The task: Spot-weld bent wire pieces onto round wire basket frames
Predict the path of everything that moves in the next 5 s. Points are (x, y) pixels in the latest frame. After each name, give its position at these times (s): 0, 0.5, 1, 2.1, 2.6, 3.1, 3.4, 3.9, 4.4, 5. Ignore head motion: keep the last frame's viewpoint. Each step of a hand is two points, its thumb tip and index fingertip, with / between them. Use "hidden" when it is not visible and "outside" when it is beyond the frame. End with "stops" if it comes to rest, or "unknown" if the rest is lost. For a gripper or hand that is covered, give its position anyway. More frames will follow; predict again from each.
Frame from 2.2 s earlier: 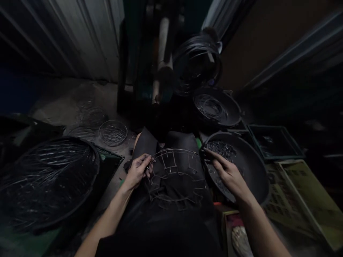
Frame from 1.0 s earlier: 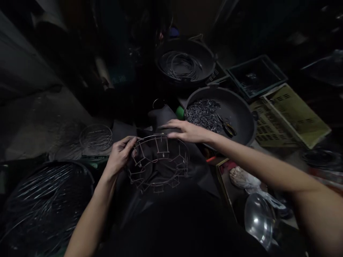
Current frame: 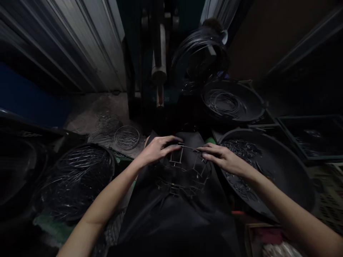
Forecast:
round wire basket frame: (182, 170) (179, 167) (165, 148) (159, 148) (172, 170) (172, 170) (172, 170) (176, 165) stops
round wire grate with parallel bars: hidden hidden hidden hidden hidden (88, 182) (81, 175) (179, 162) (177, 162) (178, 159)
left hand: (175, 144)/(178, 139) (174, 140)/(179, 140) (138, 131)/(140, 133) (130, 145)/(135, 147) (148, 149)/(149, 143) (82, 184)/(83, 182) (79, 163)/(79, 158) (165, 142)/(168, 138) (161, 149)/(163, 143) (160, 149)/(161, 142)
right hand: (203, 155)/(194, 150) (201, 151)/(194, 145) (190, 135)/(186, 133) (182, 156)/(183, 151) unknown

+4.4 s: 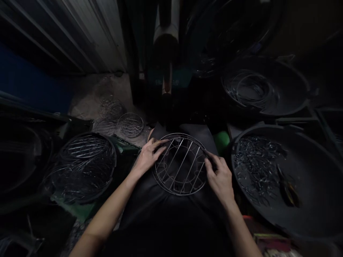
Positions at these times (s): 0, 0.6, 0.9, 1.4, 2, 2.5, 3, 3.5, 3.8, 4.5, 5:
round wire basket frame: (181, 165) (182, 164) (183, 164) (181, 164) (181, 163) (180, 162) (180, 148) (185, 138) (173, 136) (171, 145) (181, 147)
round wire grate with parallel bars: (182, 164) (183, 161) (184, 161) (182, 162) (181, 163) (180, 171) (179, 156) (185, 150) (174, 148) (171, 154) (182, 157)
left hand: (164, 148)/(167, 140) (162, 148)/(164, 139) (165, 143)/(169, 137) (165, 147)/(169, 139) (163, 147)/(166, 141) (152, 158)/(153, 147) (168, 165)/(159, 140) (161, 164)/(138, 134) (156, 151)/(134, 122) (160, 152)/(161, 132) (170, 153)/(178, 135)
right hand: (206, 159)/(204, 152) (207, 172)/(210, 160) (209, 174)/(212, 163) (206, 176)/(209, 167) (202, 178)/(206, 173) (210, 182)/(207, 169) (200, 158)/(188, 151) (207, 155)/(205, 148) (194, 151)/(195, 147) (208, 164)/(214, 152) (223, 138)/(226, 132)

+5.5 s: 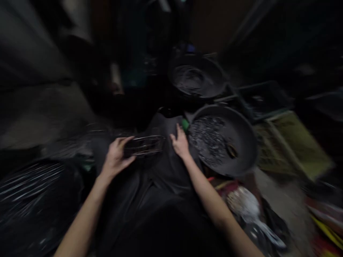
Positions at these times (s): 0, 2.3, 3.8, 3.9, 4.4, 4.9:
round wire basket frame: (144, 146) (139, 137) (124, 111) (124, 110) (121, 104) (119, 101)
round wire grate with parallel bars: (144, 151) (140, 143) (125, 117) (125, 116) (122, 109) (121, 107)
small bent wire piece: hidden (151, 142) (121, 108) (121, 107) (118, 101) (118, 99)
left hand: (134, 154)/(133, 138) (131, 142)/(128, 122) (114, 124)/(108, 105) (114, 124)/(108, 103) (112, 118)/(104, 98) (113, 116)/(105, 96)
right hand: (172, 134)/(178, 124) (149, 140)/(153, 140) (122, 115)/(124, 115) (122, 114)/(124, 114) (119, 109)/(122, 109) (121, 108)/(122, 107)

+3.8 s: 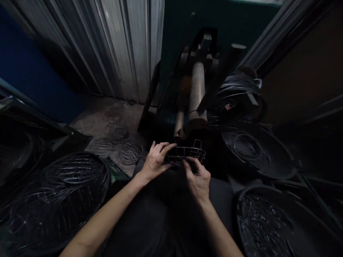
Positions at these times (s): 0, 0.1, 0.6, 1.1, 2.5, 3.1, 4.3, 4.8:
round wire basket frame: (185, 156) (186, 155) (186, 149) (183, 145) (179, 181) (184, 186) (185, 161) (183, 149)
round wire grate with parallel bars: (184, 162) (185, 161) (185, 154) (183, 150) (178, 192) (183, 194) (184, 167) (182, 155)
small bent wire piece: (184, 153) (185, 152) (184, 145) (183, 143) hidden hidden hidden hidden
small bent wire piece: hidden hidden hidden hidden hidden hidden (186, 159) (183, 148)
left hand: (169, 162)/(175, 145) (169, 161)/(176, 144) (169, 155)/(176, 139) (170, 152)/(176, 137) (165, 184)/(164, 162) (166, 185)/(175, 167) (168, 167)/(178, 154) (168, 155)/(177, 143)
right hand: (184, 161)/(183, 159) (184, 160)/(183, 158) (184, 153)/(183, 152) (184, 152)/(183, 150) outside (257, 241)/(257, 239) (184, 165)/(185, 166) (183, 153)/(183, 153)

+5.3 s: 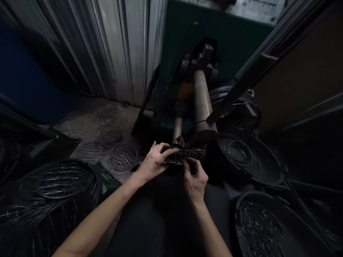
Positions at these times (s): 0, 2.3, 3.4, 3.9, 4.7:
round wire basket frame: (184, 156) (187, 206) (184, 212) (193, 199) (187, 166)
round wire grate with parallel bars: (183, 162) (183, 221) (183, 223) (190, 208) (186, 172)
small bent wire piece: hidden hidden (194, 232) (195, 195) (187, 163)
left hand: (168, 161)/(179, 149) (186, 188)/(189, 186) (164, 221)/(167, 191) (172, 204)/(187, 188) (168, 172)/(181, 158)

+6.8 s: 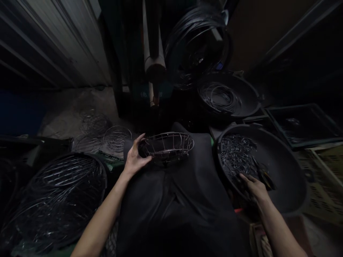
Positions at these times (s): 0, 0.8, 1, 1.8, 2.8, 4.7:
round wire basket frame: (167, 146) (170, 141) (171, 143) (169, 131) (160, 113) (167, 145)
round wire grate with parallel bars: (168, 154) (170, 149) (171, 150) (169, 137) (160, 119) (168, 153)
small bent wire piece: hidden (201, 164) (198, 163) (168, 127) (159, 111) hidden
left hand: (152, 154)/(144, 134) (156, 148)/(161, 129) (157, 148)/(162, 130) (156, 142)/(158, 125) (148, 125)/(148, 111) (152, 153)/(146, 132)
right hand: (240, 172)/(240, 174) (204, 171)/(200, 164) (201, 163)/(199, 162) (169, 132)/(170, 133) (161, 116)/(161, 118) (237, 169)/(237, 167)

